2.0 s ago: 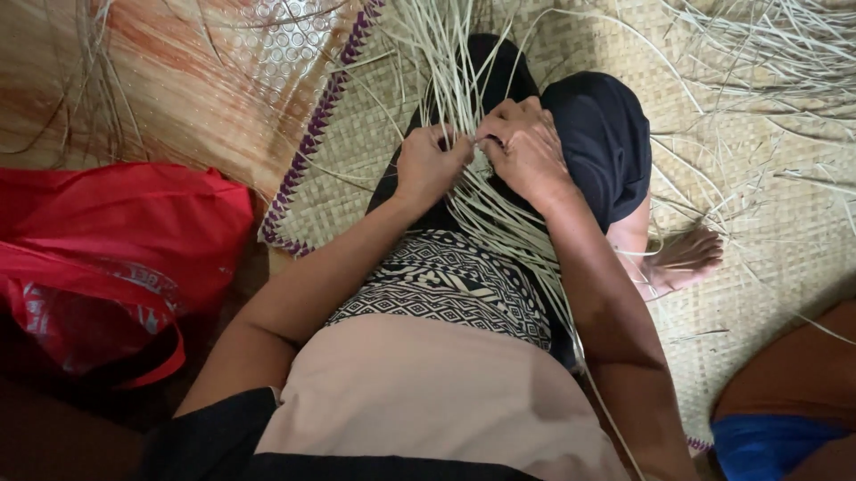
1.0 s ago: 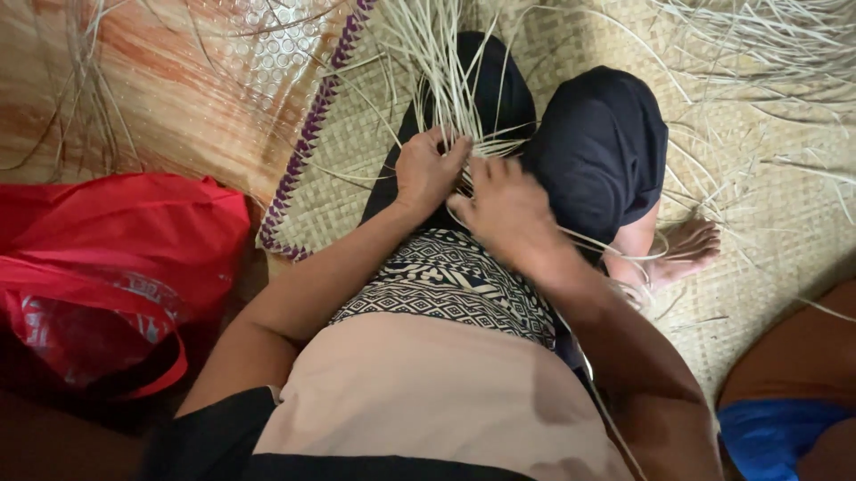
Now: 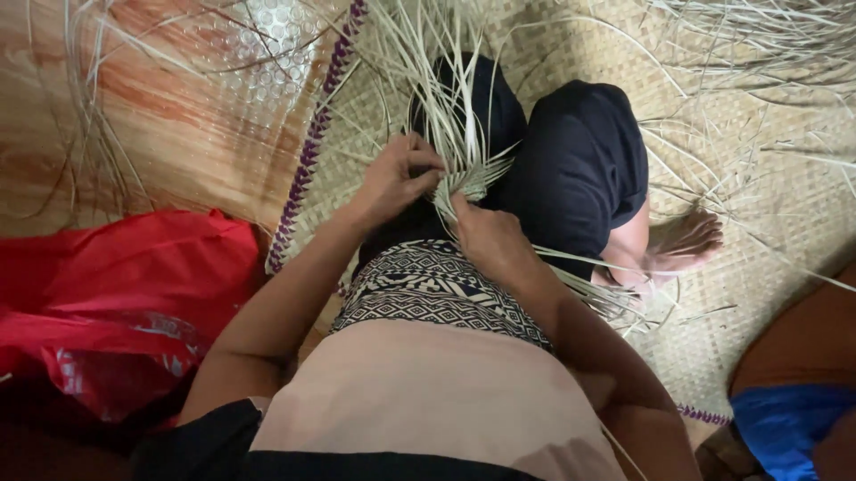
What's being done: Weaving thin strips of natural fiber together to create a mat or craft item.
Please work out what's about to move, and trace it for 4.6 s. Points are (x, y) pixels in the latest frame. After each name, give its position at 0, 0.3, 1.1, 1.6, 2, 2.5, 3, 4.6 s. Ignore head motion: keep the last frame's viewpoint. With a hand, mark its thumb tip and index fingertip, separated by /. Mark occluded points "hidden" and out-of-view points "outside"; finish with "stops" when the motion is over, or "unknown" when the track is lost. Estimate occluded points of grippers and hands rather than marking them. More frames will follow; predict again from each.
partly woven fiber piece with long loose ends: (464, 184) (465, 181) (493, 171) (489, 168) (494, 169) (503, 182) (472, 173) (472, 173)
left hand: (438, 178)/(446, 169) (441, 213)/(448, 179) (465, 133)/(463, 107) (484, 165)/(482, 176) (497, 152)/(497, 152) (507, 171)/(507, 159) (449, 142)/(452, 116) (396, 167)/(377, 130)
right hand: (459, 220)/(457, 201) (468, 220)/(460, 200) (485, 217)/(488, 205) (517, 154)/(511, 136) (540, 176)/(522, 153) (722, 128)/(728, 125) (699, 219)/(698, 200) outside

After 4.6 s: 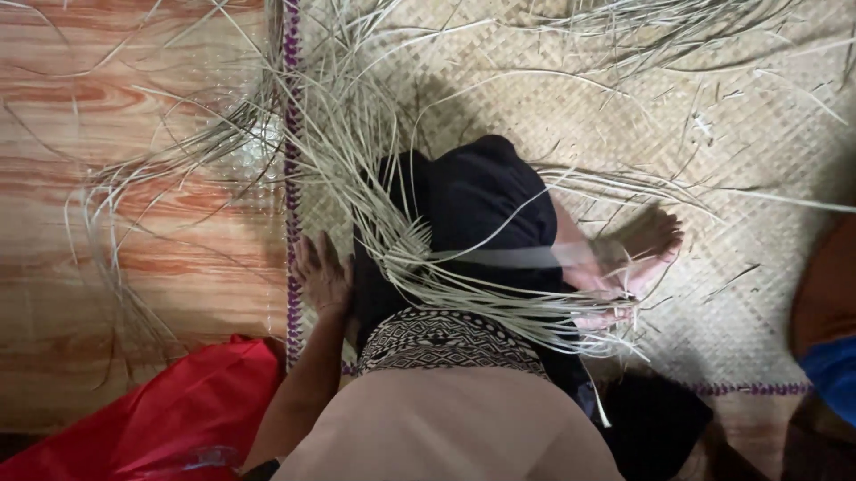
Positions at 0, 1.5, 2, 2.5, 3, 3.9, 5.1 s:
single long pale fiber strip: hidden (518, 36) (520, 221) (588, 368) (476, 251) (513, 266) (482, 276)
left hand: (352, 254)/(321, 233) (342, 244)/(311, 222) (290, 239)/(270, 221) (495, 353)/(507, 351) (469, 267)/(477, 261) (493, 293)/(500, 298) (458, 281)/(471, 282)
right hand: (787, 216)/(780, 180) (506, 34)/(504, 27) (535, 236)/(525, 239) (745, 369)/(769, 363) (497, 265)/(488, 250) (554, 230)/(550, 221) (499, 265)/(487, 270)

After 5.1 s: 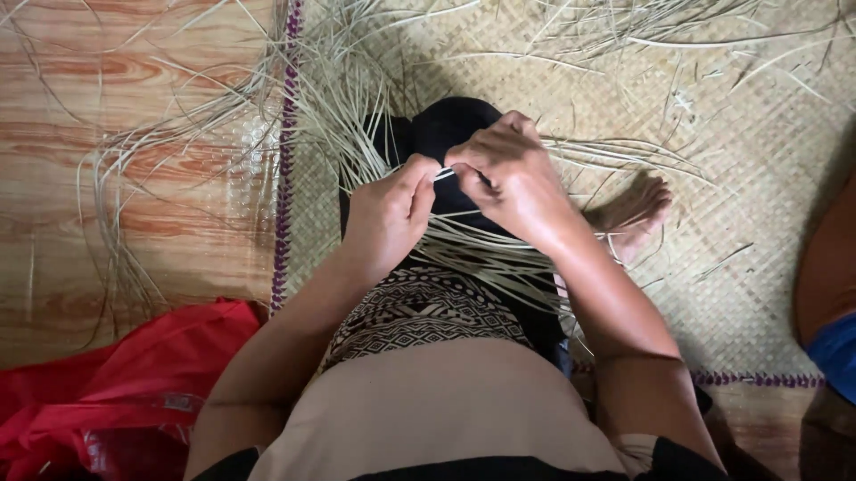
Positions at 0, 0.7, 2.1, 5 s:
single long pale fiber strip: (445, 172) (478, 151) (446, 150) (247, 86)
left hand: (422, 176)/(435, 178) (400, 211)/(403, 220) (430, 156)/(447, 148) (235, 93)/(217, 82)
right hand: (461, 161)/(451, 168) (618, 63)/(604, 57) (453, 146)/(458, 142) (376, 64)/(360, 64)

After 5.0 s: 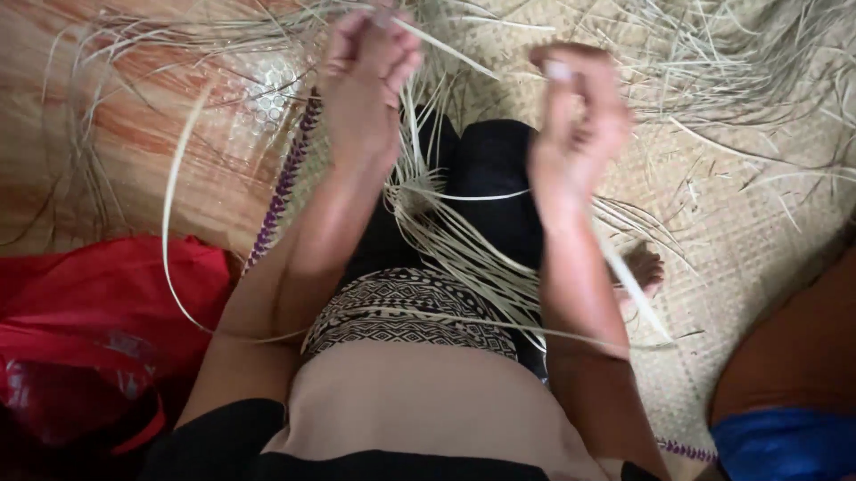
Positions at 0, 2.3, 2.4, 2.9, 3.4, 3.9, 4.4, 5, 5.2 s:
single long pale fiber strip: (412, 31) (447, 58) (461, 64) (475, 80) (407, 177) (413, 179) (444, 152) (409, 179) (411, 178)
left hand: (381, 29)/(372, 10) (426, 42)/(436, 25) (451, 51)/(455, 42) (435, 67)/(440, 77) (321, 167)/(322, 167) (395, 188)/(396, 184) (388, 186)/(386, 192) (387, 192)/(389, 196) (390, 189)/(394, 194)
right hand: (560, 70)/(548, 64) (522, 73)/(509, 47) (476, 70)/(463, 46) (510, 94)/(502, 92) (430, 170)/(421, 166) (432, 165)/(428, 172) (495, 121)/(487, 119) (535, 138)/(533, 140) (525, 106)/(534, 97)

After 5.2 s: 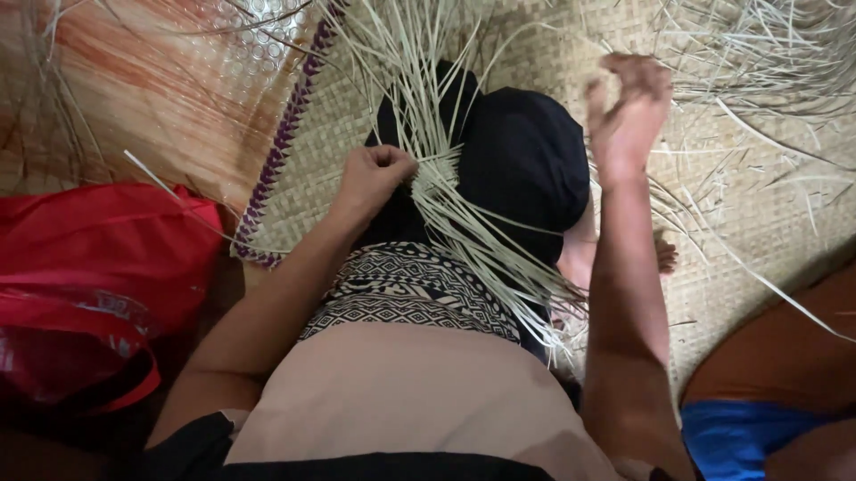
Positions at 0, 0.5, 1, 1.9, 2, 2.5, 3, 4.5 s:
left hand: (409, 169)/(413, 173) (414, 164)/(421, 173) (404, 163)/(417, 161) (412, 159)/(426, 171) (414, 160)/(425, 171) (414, 147)/(420, 151) (419, 153)/(424, 165) (422, 156)/(427, 162)
right hand: (579, 84)/(592, 74) (446, 151)/(449, 106) (421, 148)/(420, 140) (440, 178)/(443, 182) (429, 165)/(437, 170) (428, 143)/(432, 131) (432, 182)/(415, 174) (422, 130)/(426, 136)

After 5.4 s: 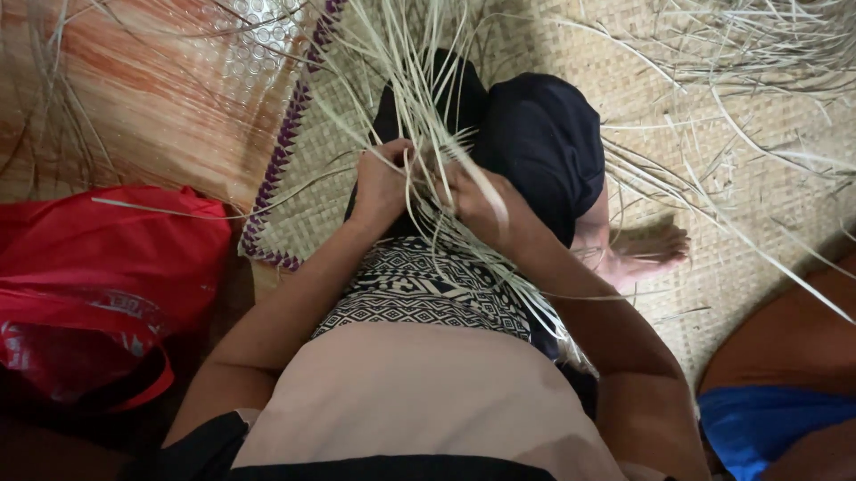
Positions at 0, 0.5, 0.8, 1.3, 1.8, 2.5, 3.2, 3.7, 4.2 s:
partly woven fiber piece with long loose ends: (433, 171) (433, 174) (437, 179) (449, 182) stops
left hand: (423, 154)/(424, 159) (428, 160)/(428, 160) (425, 160)/(426, 163) (330, 57)/(326, 47) (292, 88)/(270, 72) (345, 131)/(313, 100) (346, 132)/(315, 105) (346, 134)/(315, 106) (349, 129)/(319, 98)
right hand: (430, 195)/(438, 199) (393, 117)/(381, 104) (448, 201)/(430, 159) (640, 335)/(572, 293) (703, 240)/(712, 229) (615, 174)/(626, 157) (674, 55)/(671, 60) (672, 49)/(673, 47) outside

